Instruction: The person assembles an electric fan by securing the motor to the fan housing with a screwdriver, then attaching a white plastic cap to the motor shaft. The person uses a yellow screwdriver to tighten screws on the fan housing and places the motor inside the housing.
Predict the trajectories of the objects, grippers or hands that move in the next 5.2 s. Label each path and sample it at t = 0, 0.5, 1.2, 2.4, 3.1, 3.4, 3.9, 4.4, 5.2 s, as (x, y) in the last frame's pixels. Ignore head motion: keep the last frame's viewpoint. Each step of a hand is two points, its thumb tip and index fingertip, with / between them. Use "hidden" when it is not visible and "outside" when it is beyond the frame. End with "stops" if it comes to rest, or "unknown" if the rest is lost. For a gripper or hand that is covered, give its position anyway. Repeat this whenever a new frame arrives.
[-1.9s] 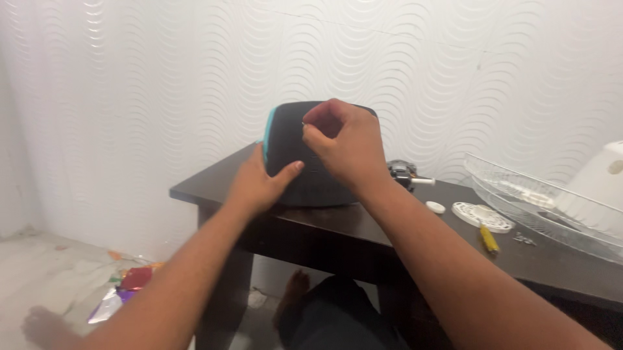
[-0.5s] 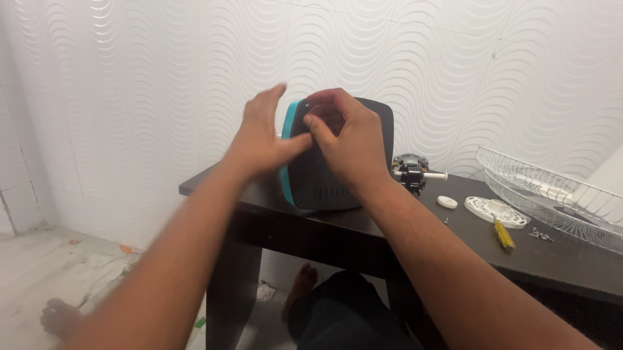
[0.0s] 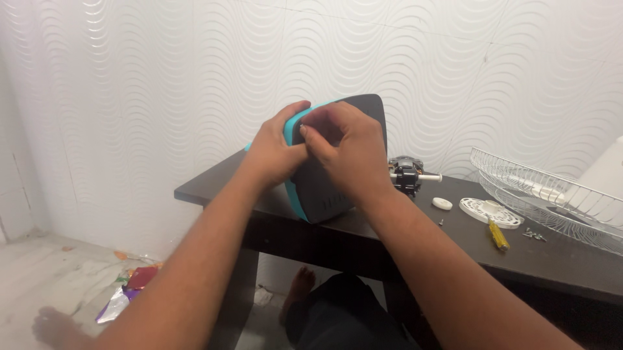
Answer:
teal fan base with black bottom plate: (331, 165) (332, 170) (337, 176) (352, 170) (348, 177) (347, 180) (347, 180) (349, 181) (363, 179)
yellow screwdriver: (496, 233) (496, 233) (496, 233) (491, 231) (413, 179) (403, 171) (399, 169) (395, 173) (436, 196)
small silver screw: (303, 126) (314, 134) (317, 138) (316, 140) (313, 148) (317, 152) (320, 152) (324, 153) (351, 164)
left hand: (316, 143)/(307, 105) (326, 147)/(307, 107) (333, 153)/(316, 111) (333, 162)/(329, 115) (331, 170)/(327, 119) (334, 170)/(328, 120) (332, 170)/(326, 121) (336, 174)/(332, 121) (363, 181)/(361, 120)
right hand: (305, 130)/(308, 123) (318, 137)/(320, 131) (318, 142)/(324, 140) (467, 237)/(480, 235) (399, 187)/(402, 169) (378, 179)/(381, 163) (375, 183)/(377, 166) (382, 179)/(381, 175) (420, 200)/(430, 192)

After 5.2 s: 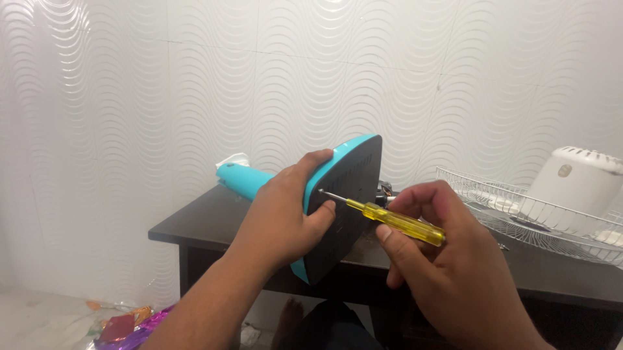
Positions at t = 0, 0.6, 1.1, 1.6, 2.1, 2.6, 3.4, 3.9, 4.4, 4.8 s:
teal fan base with black bottom plate: (333, 202) (337, 202) (335, 202) (336, 203) (336, 202) (340, 210) (350, 217) (345, 223) (323, 181) (301, 167)
yellow screwdriver: (389, 219) (389, 225) (382, 220) (382, 219) (382, 229) (364, 223) (354, 234) (347, 247) (467, 233) (450, 240)
small silver screw: (320, 191) (325, 195) (321, 193) (321, 195) (322, 198) (325, 199) (323, 203) (310, 207) (258, 162) hidden
left hand: (333, 204)/(328, 148) (335, 209)/(330, 150) (333, 208)/(328, 149) (333, 210)/(328, 152) (334, 213)/(329, 154) (339, 217)/(330, 158) (344, 220)/(332, 157) (339, 222)/(323, 163) (282, 159)/(274, 137) (238, 152)/(242, 141)
right hand: (383, 220)/(393, 211) (385, 233)/(396, 218) (381, 227)/(385, 215) (371, 221)/(381, 206) (377, 227)/(386, 218) (378, 222)/(363, 225) (363, 228)/(350, 225) (370, 225)/(341, 242) (469, 238)/(476, 237) (454, 248)/(465, 245)

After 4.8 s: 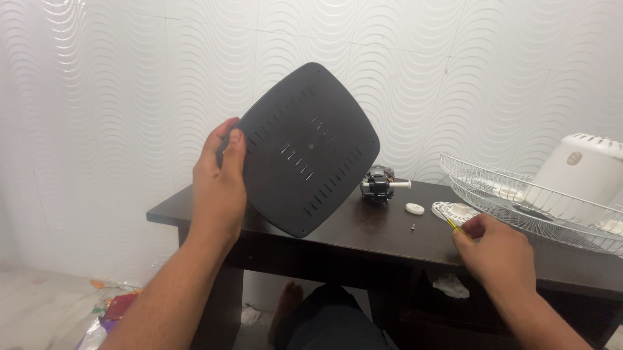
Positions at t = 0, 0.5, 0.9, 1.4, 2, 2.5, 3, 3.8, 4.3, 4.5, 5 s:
teal fan base with black bottom plate: (304, 151) (297, 156) (286, 153) (265, 155) (283, 160) (281, 165) (256, 220) (281, 287) (300, 290) (295, 277) (294, 282)
yellow screwdriver: (456, 227) (461, 236) (469, 238) (475, 242) stops
small silver screw: hidden hidden hidden (225, 224) (241, 229) (240, 229) (310, 309) hidden hidden hidden hidden
small silver screw: (413, 227) (413, 227) (413, 227) (408, 227) (402, 227) (402, 232) (412, 224) (337, 205) (308, 200) (300, 207) (295, 210)
left hand: (238, 134)/(243, 123) (240, 151)/(236, 145) (238, 180)/(231, 168) (243, 171)/(230, 173) (260, 160)/(220, 141) (331, 95)/(309, 52) (251, 132)/(240, 92) (272, 207)/(276, 200) (294, 208)/(299, 201) (294, 215)/(300, 207) (305, 235)/(291, 219)
right hand: (458, 236)/(469, 234) (461, 242)/(472, 239) (460, 236)/(472, 230) (413, 225)/(417, 220) (405, 228)/(410, 226) (403, 234)/(406, 230) (416, 231)/(415, 228) (345, 208)/(341, 201) (316, 202)/(312, 200) (307, 207)/(303, 203) (302, 211)/(299, 207)

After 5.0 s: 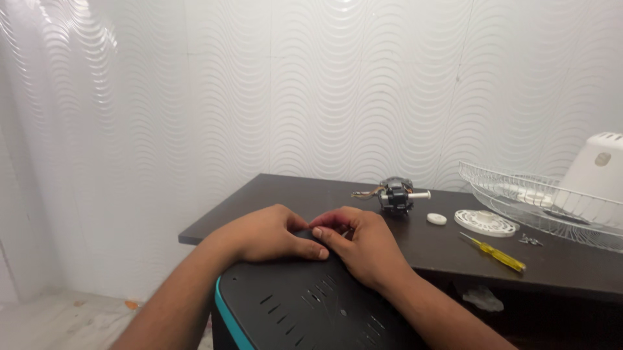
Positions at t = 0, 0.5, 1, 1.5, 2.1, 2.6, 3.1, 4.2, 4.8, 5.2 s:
teal fan base with black bottom plate: (316, 303) (318, 313) (316, 311) (316, 309) (316, 311) (316, 319) (316, 322) (318, 308) (321, 313) (321, 315)
yellow screwdriver: (497, 255) (497, 255) (497, 255) (497, 255) (497, 255) (497, 255) (497, 255) (381, 220) (327, 213) (324, 214)
small silver screw: (312, 230) (318, 237) (314, 239) (316, 241) hidden hidden hidden (304, 244) stops
left hand: (324, 255)/(310, 239) (325, 264)/(307, 243) (322, 266)/(306, 244) (322, 268)/(305, 245) (322, 271)/(304, 246) (322, 275)/(302, 246) (323, 278)/(301, 250) (317, 277)/(294, 243) stops
right hand: (319, 231)/(317, 227) (324, 238)/(319, 231) (322, 244)/(314, 234) (322, 243)/(320, 240) (318, 244)/(327, 247) (319, 249)/(322, 244) (318, 247)/(326, 248) (389, 226)/(393, 222) (346, 208)/(350, 173) (344, 209)/(345, 171)

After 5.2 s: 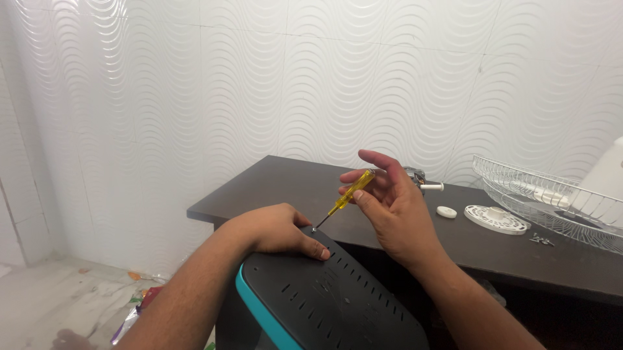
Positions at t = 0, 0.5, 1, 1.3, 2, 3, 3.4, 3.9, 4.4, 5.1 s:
teal fan base with black bottom plate: (326, 297) (326, 298) (329, 302) (332, 310) (339, 299) (342, 299) (350, 305) (350, 302) (378, 314) (355, 312)
yellow screwdriver: (349, 193) (350, 193) (346, 195) (348, 194) (350, 185) (357, 196) (356, 215) (379, 225) (420, 232) (412, 238)
small silver screw: (314, 229) (315, 231) (317, 232) (320, 234) (318, 227) (318, 229) (323, 233) (331, 238) (361, 237) (356, 236)
left hand: (325, 261)/(303, 228) (325, 261)/(303, 228) (327, 264)/(307, 230) (323, 249)/(317, 234) (325, 249)/(323, 228) (328, 257)/(320, 228) (336, 272)/(320, 237) (345, 262)/(350, 238) (376, 280)/(370, 235) (361, 278)/(358, 224)
right hand: (357, 194)/(360, 156) (357, 192)/(354, 161) (345, 188)/(344, 158) (344, 181)/(344, 160) (359, 168)/(352, 146) (348, 186)/(360, 188) (351, 222)/(359, 211) (373, 241)/(364, 224) (399, 243)/(392, 231) (407, 248)/(400, 253)

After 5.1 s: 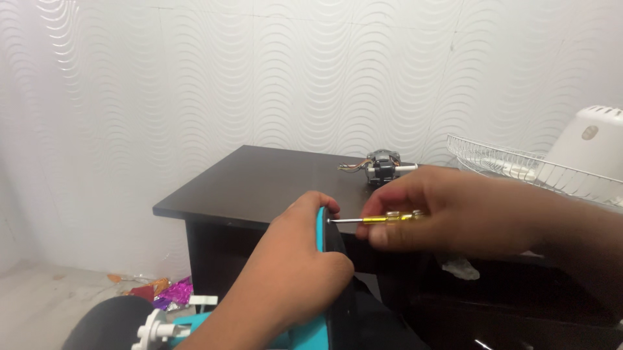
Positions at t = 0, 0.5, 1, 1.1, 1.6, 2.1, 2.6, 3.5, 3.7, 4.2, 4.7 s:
teal fan base with black bottom plate: (331, 297) (325, 303) (281, 312) (275, 316) (273, 320) (277, 318) (277, 303) (260, 115) (285, 141) (284, 165) (302, 188)
yellow screwdriver: (386, 219) (379, 220) (366, 282) (359, 283) (360, 280) (355, 293) (373, 276) (458, 221) stops
small silver screw: hidden hidden hidden hidden hidden hidden hidden (352, 119) (355, 146) (348, 174) (377, 216)
small silver screw: (329, 221) (337, 216) (321, 263) (317, 267) (313, 261) (318, 273) (286, 251) (177, 68) (226, 107) (230, 133) (225, 148)
left hand: (335, 262)/(332, 209) (335, 266)/(333, 204) (300, 303)/(330, 259) (294, 313)/(329, 269) (292, 304)/(323, 266) (303, 303)/(326, 275) (260, 298)/(293, 254) (212, 113)/(192, 45) (250, 143)/(243, 80) (244, 164)/(240, 120) (236, 173)/(237, 145)
right hand: (380, 229)/(374, 235) (384, 222)/(367, 234) (377, 282)/(375, 277) (367, 291)/(359, 278) (375, 264)/(365, 281) (358, 298)/(358, 299) (382, 256)/(367, 272) (508, 208)/(509, 204) (511, 216)/(509, 209) (501, 217)/(508, 215) (499, 216)/(500, 210)

